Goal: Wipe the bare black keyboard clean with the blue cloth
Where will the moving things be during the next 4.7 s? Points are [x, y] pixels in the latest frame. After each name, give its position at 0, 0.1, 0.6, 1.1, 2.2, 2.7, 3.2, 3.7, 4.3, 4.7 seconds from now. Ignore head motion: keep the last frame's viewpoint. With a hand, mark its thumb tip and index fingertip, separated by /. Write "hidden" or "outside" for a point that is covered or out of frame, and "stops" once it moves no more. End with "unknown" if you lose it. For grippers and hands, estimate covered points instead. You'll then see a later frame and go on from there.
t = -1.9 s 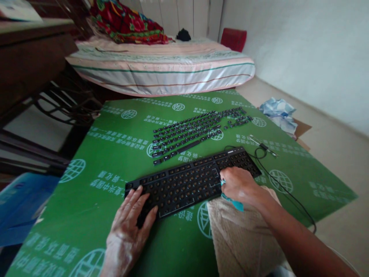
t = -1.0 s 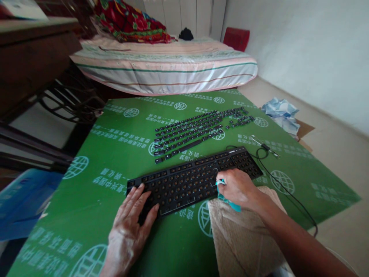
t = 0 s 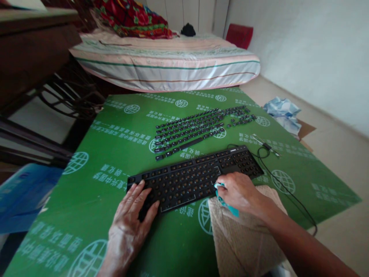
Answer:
blue cloth: [224, 201] [223, 203] [214, 201] [215, 204] [215, 200] [217, 204] [209, 205] [206, 206] [209, 209] [216, 200]
right hand: [221, 188]/[221, 192] [221, 189]/[222, 194] [211, 189]/[213, 193] [214, 199]/[215, 199] [215, 190]/[215, 195] [216, 193]/[217, 198] [206, 194]/[208, 200] [208, 197]/[206, 197] [205, 199]/[207, 204] [214, 189]/[209, 188]

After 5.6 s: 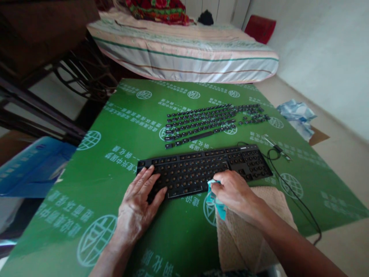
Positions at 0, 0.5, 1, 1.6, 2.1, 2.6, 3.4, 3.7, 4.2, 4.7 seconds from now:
blue cloth: [214, 197] [206, 203] [204, 202] [210, 199] [203, 199] [197, 204] [196, 204] [193, 203] [184, 205] [178, 206]
right hand: [214, 184]/[217, 193] [203, 189]/[206, 194] [202, 187]/[204, 193] [208, 185]/[214, 196] [203, 185]/[206, 192] [197, 190]/[200, 195] [193, 192]/[197, 198] [190, 190]/[193, 195] [187, 194]/[185, 194] [176, 197]/[177, 201]

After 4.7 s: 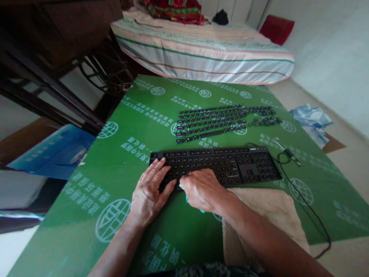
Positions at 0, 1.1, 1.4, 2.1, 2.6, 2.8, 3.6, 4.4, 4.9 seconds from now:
blue cloth: [186, 197] [184, 193] [184, 192] [180, 201] [172, 202] [169, 193] [154, 221] [173, 190] [176, 190]
left hand: [175, 182]/[170, 168] [164, 180]/[171, 168] [164, 180]/[171, 168] [161, 181]/[170, 169] [156, 180]/[163, 167] [153, 179]/[159, 167] [159, 221]/[150, 201] [170, 194]/[172, 185] [171, 196]/[174, 197]
right hand: [185, 189]/[186, 192] [180, 189]/[179, 191] [179, 179]/[182, 187] [181, 189]/[181, 192] [172, 188]/[169, 191] [164, 183]/[164, 186] [188, 196]/[183, 191] [194, 184]/[192, 175] [189, 196]/[189, 174]

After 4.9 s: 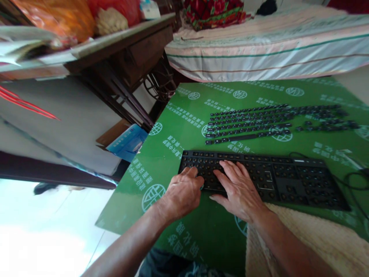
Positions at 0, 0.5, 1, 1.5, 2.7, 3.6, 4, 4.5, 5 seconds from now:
blue cloth: [201, 185] [192, 185] [201, 182] [195, 182] [176, 186] [185, 160] [185, 158] [168, 145] [179, 156]
left hand: [197, 189]/[199, 191] [189, 187]/[195, 185] [197, 184]/[197, 183] [191, 185]/[195, 183] [174, 179]/[179, 179] [180, 170]/[185, 172] [181, 166]/[185, 168] [168, 154]/[173, 155] [174, 163]/[181, 165]

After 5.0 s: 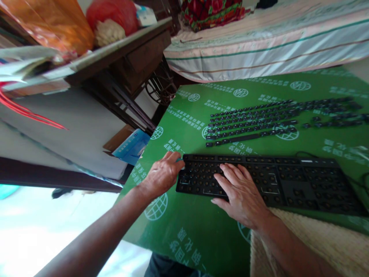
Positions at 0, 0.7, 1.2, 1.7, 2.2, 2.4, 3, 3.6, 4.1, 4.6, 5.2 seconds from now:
blue cloth: [179, 160] [193, 183] [206, 187] [194, 174] [202, 182] [202, 180] [193, 169] [207, 176] [190, 193] [204, 179] [200, 174]
left hand: [174, 167]/[181, 169] [184, 183]/[196, 181] [199, 188]/[203, 188] [197, 176]/[198, 176] [200, 185]/[203, 184] [200, 183]/[203, 182] [195, 171]/[196, 170] [206, 177]/[207, 177] [204, 178]/[207, 179] [206, 174]/[205, 174] [201, 172]/[205, 171]

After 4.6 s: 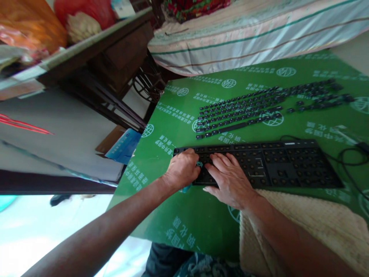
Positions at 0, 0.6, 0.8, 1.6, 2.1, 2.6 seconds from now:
blue cloth: [195, 171] [190, 166] [198, 166] [185, 157] [160, 182] [177, 233]
left hand: [197, 166]/[196, 166] [191, 164]/[195, 163] [194, 169]/[199, 167] [186, 146]/[185, 146] [166, 170]/[163, 169] [183, 217]/[182, 216]
right hand: [206, 188]/[206, 167] [206, 187]/[206, 167] [206, 187]/[206, 167] [205, 188]/[205, 167] [205, 185]/[206, 164] [207, 179]/[206, 164]

